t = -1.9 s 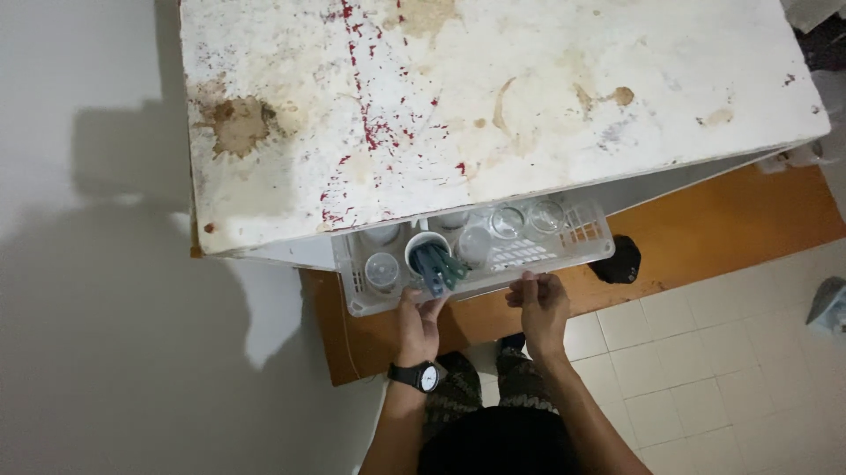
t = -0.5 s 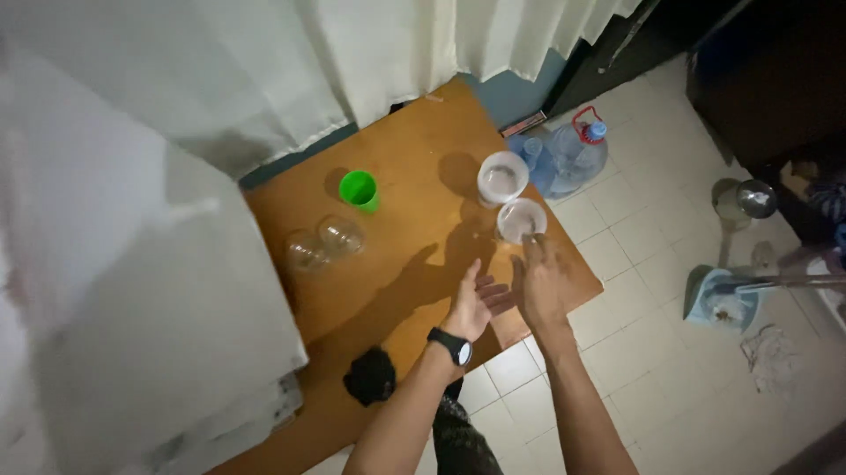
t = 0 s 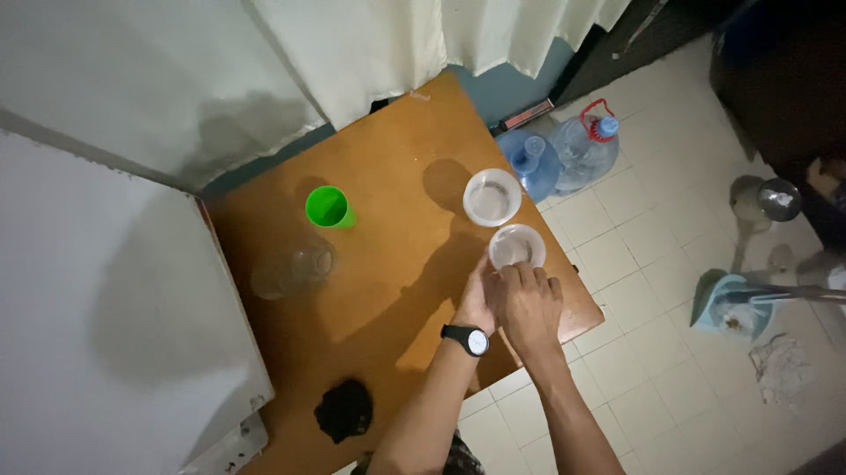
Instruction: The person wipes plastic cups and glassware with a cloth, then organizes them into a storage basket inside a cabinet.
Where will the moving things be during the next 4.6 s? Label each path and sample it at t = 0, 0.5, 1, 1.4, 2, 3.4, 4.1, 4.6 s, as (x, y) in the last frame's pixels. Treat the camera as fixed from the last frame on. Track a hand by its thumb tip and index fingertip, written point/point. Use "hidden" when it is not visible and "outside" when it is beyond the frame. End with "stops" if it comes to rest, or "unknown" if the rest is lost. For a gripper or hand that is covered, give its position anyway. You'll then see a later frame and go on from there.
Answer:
black cloth: (344, 410) (344, 410) (344, 410) (342, 394) outside outside outside outside
clear printed plastic cup: (516, 251) (531, 259) (401, 390) outside outside outside outside outside
left hand: (486, 248)/(513, 251) (487, 251)/(517, 248) (379, 415)/(370, 355) outside outside outside outside outside
right hand: (505, 286)/(505, 275) (536, 293)/(538, 287) (463, 392)/(459, 392) (312, 448)/(322, 412) outside outside outside outside

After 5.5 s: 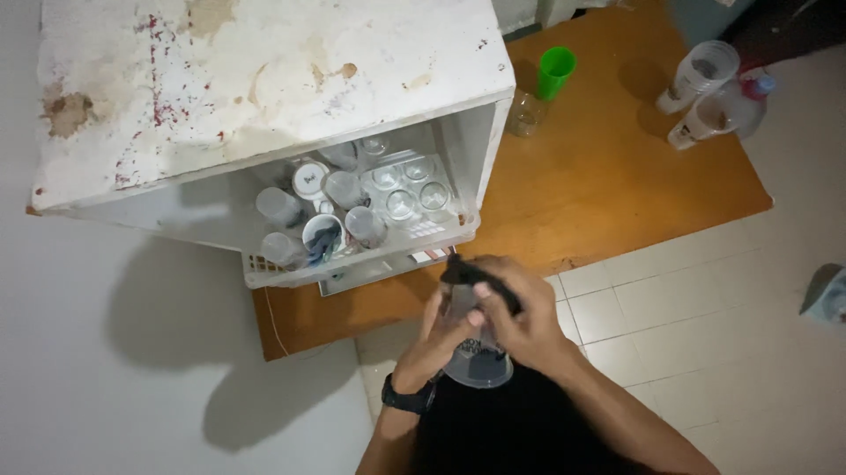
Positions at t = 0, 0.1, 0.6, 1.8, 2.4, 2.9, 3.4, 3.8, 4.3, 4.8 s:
black cloth: (481, 281) (521, 258) (496, 261) (489, 269) (487, 263) (483, 274) (461, 257) (450, 268) (500, 279) (442, 306)
clear printed plastic cup: (476, 336) (486, 335) (475, 298) (485, 326) (467, 293) (467, 301) (452, 297) (469, 331) (435, 288) (440, 286)
left hand: (479, 318)/(479, 283) (476, 314)/(487, 283) (447, 278)/(447, 250) (483, 317)/(468, 283) (450, 287)/(446, 261) (471, 308)/(458, 264) (432, 287)/(437, 254) (438, 305)/(465, 281) (401, 269)/(435, 258) (414, 263)/(435, 243)
right hand: (488, 282)/(488, 264) (538, 247)/(520, 241) (503, 288)/(490, 266) (491, 284)/(484, 252) (494, 285)/(484, 256) (493, 271)/(469, 269) (474, 294)/(468, 256) (472, 306)/(443, 284) (519, 293)/(497, 269) (465, 345)/(443, 311)

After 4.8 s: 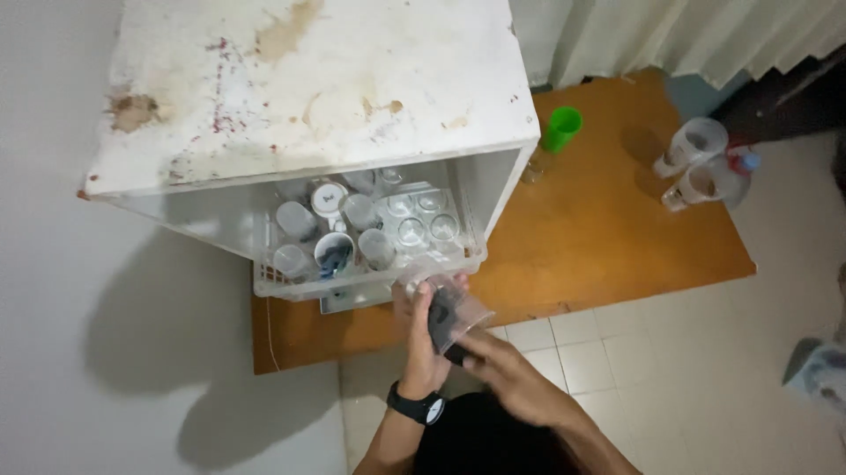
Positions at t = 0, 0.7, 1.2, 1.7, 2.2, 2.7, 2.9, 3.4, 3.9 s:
black cloth: (447, 327) (439, 320) (444, 330) (454, 326) (451, 346) (485, 318) (470, 314) (520, 323) (549, 284)
clear printed plastic cup: (447, 307) (447, 326) (449, 329) (455, 333) (423, 310) (463, 337) (456, 323) (496, 361) (535, 340)
left hand: (425, 283)/(444, 267) (427, 296)/(408, 271) (433, 299)/(411, 270) (446, 301)/(423, 267) (409, 293)/(407, 268) (467, 339)/(456, 293) (433, 304)/(428, 276) (470, 307)/(526, 341) (553, 329)/(517, 307)
right hand: (468, 367)/(448, 332) (467, 389)/(426, 344) (464, 387)/(433, 346) (454, 412)/(439, 336) (458, 379)/(447, 338) (497, 286)/(458, 307) (477, 297)/(461, 318) (500, 318)/(497, 310) (548, 263)/(552, 270)

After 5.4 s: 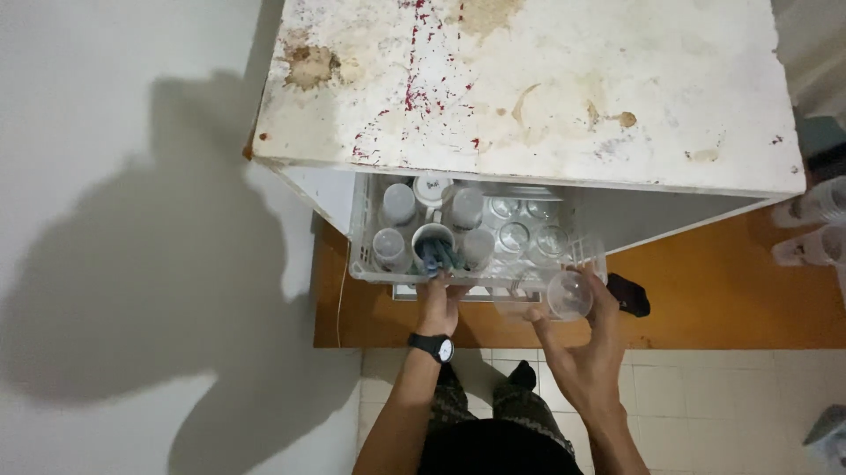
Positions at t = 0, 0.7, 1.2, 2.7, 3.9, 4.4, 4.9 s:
white plastic storage basket: (476, 237) (479, 257) (479, 258) (475, 252) (504, 234) stops
clear printed plastic cup: (549, 294) (484, 231) (472, 231) (482, 212) stops
clear printed plastic cup: (812, 247) (812, 247) (812, 247) (812, 247) (812, 247) (812, 247) (833, 255)
left hand: (440, 269)/(443, 262) (447, 305)/(447, 299) (449, 304)/(444, 298) (438, 279)/(438, 269) (749, 307)/(739, 307) (798, 234)/(820, 266) (806, 239)/(824, 247)
right hand: (534, 314)/(586, 271) (475, 240)/(510, 203) (462, 243)/(492, 207) (539, 286)/(541, 291) outside outside outside

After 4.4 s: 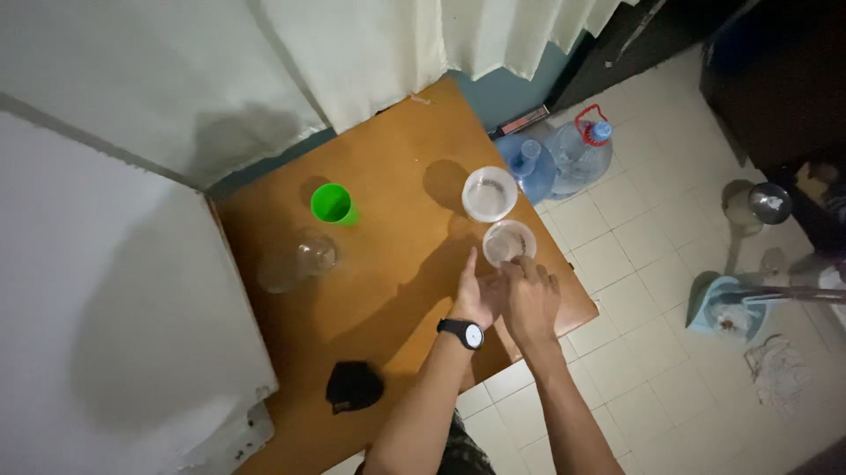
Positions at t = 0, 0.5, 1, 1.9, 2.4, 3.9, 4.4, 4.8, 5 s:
black cloth: (354, 387) (354, 387) (354, 387) (349, 374) outside outside outside outside outside
clear printed plastic cup: (509, 245) (513, 253) (525, 289) outside outside outside outside outside outside
left hand: (471, 249)/(512, 266) (482, 248)/(506, 245) (452, 272)/(481, 280) outside outside outside outside outside outside
right hand: (509, 284)/(504, 266) (506, 286)/(504, 274) (545, 330)/(552, 325) (336, 408)/(335, 386) outside outside outside outside outside

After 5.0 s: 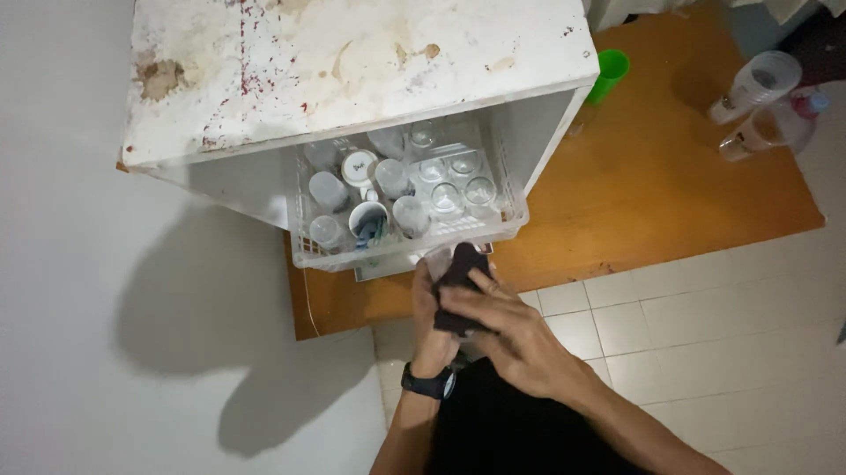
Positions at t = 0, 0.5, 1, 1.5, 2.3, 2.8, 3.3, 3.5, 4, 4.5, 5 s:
black cloth: (461, 286) (492, 266) (516, 255) (520, 274) (533, 273) (525, 293) (529, 275) (525, 278) (507, 323) (470, 293) (467, 288)
clear printed plastic cup: (451, 297) (468, 293) (495, 299) (491, 314) (512, 330) (496, 304) (509, 334) (498, 308) (467, 287) (486, 305) (485, 300)
left hand: (453, 280)/(446, 251) (454, 270)/(439, 256) (491, 290)/(488, 260) (485, 283)/(489, 269) (512, 316)/(523, 298) (456, 291)/(488, 253) (503, 315)/(522, 298) (469, 287)/(514, 286) (437, 263)/(480, 263) (475, 280)/(465, 257) (472, 290)/(483, 262)
right hand: (477, 335)/(451, 290) (496, 310)/(488, 262) (513, 289)/(515, 248) (522, 297)/(515, 266) (519, 276)/(523, 264) (524, 294)/(508, 269) (521, 285)/(518, 264) (522, 294)/(511, 270) (531, 347)/(506, 313) (504, 348)/(471, 314) (510, 350)/(479, 321)

